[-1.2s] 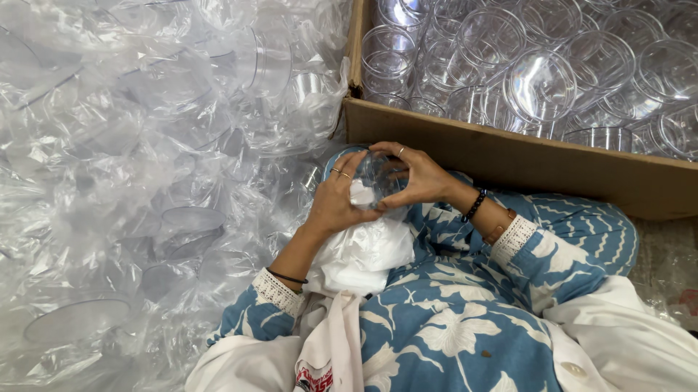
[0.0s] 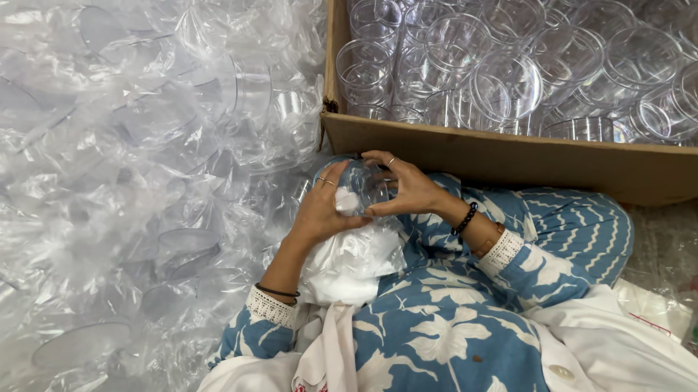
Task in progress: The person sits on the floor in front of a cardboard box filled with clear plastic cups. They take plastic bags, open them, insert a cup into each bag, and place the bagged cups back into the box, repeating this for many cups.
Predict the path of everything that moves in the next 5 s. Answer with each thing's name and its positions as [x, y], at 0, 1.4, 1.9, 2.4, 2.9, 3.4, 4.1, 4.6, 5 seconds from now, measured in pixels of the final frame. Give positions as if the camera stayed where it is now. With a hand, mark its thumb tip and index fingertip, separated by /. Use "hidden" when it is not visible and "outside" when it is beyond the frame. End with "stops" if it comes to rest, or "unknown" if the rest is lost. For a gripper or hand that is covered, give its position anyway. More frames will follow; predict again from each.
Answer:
bunch of thin plastic bags: [349, 257] [347, 256] [347, 256] [352, 251] [394, 258] [400, 236] [400, 150] [396, 153] [393, 156]
clear plastic cup: [362, 187] [363, 187] [363, 187] [362, 183] [448, 203] [593, 97] [561, 118] [557, 119] [564, 114]
clear plastic cup: hidden hidden hidden hidden [695, 101] [695, 101] [695, 101] [669, 103] [631, 126]
left hand: [367, 223]/[345, 161] [365, 221]/[348, 163] [366, 220]/[350, 161] [370, 219]/[350, 156] [440, 248]/[436, 164] [425, 173]/[428, 172] [388, 60]/[400, 68] [386, 68]/[400, 76] [387, 70]/[401, 78]
right hand: [371, 213]/[363, 156] [372, 213]/[355, 160] [371, 214]/[356, 160] [363, 211]/[352, 153] [467, 208]/[450, 175] [617, 97]/[638, 89] [589, 116]/[612, 120] [640, 105]/outside [522, 137]/[569, 97]

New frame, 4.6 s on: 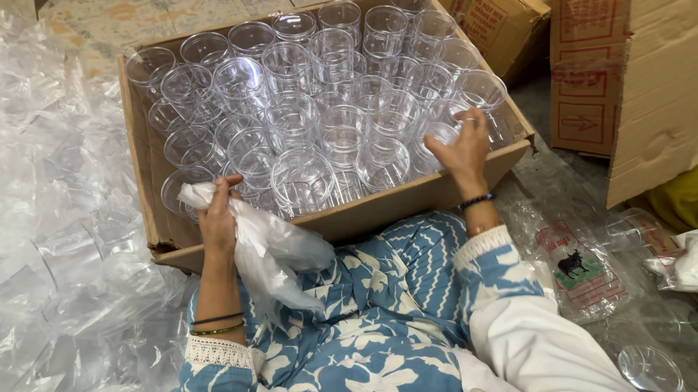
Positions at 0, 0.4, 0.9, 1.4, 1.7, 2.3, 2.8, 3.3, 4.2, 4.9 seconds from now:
bunch of thin plastic bags: [265, 245] [264, 249] [265, 252] [267, 257] [263, 258] [266, 257] [267, 253] [274, 248] [279, 249] [340, 276]
clear plastic cup: [383, 163] [377, 164] [359, 163] stops
clear plastic cup: [443, 128] [434, 148] [434, 148] [434, 148] [434, 148] [438, 143] [431, 145] stops
clear plastic cup: [479, 96] [479, 96] [479, 96] [479, 96] [479, 96] [479, 96] [475, 97] [496, 113] [467, 119] [467, 119]
left hand: [220, 180]/[239, 180] [223, 180]/[241, 180] [225, 181]/[243, 181] [227, 180]/[244, 180] [226, 181]/[242, 181] [226, 181]/[243, 180] [227, 181]/[243, 180] [236, 178]/[250, 176] [230, 185]/[252, 183] [322, 243]/[319, 242]
right hand: [427, 136]/[460, 111] [354, 194]/[367, 155] [469, 142]/[506, 113] [462, 145]/[498, 107] [462, 157]/[485, 117] [426, 160]/[466, 128] [457, 117]/[486, 90] [471, 132]/[515, 110] [399, 166]/[431, 124] [352, 229]/[349, 226]

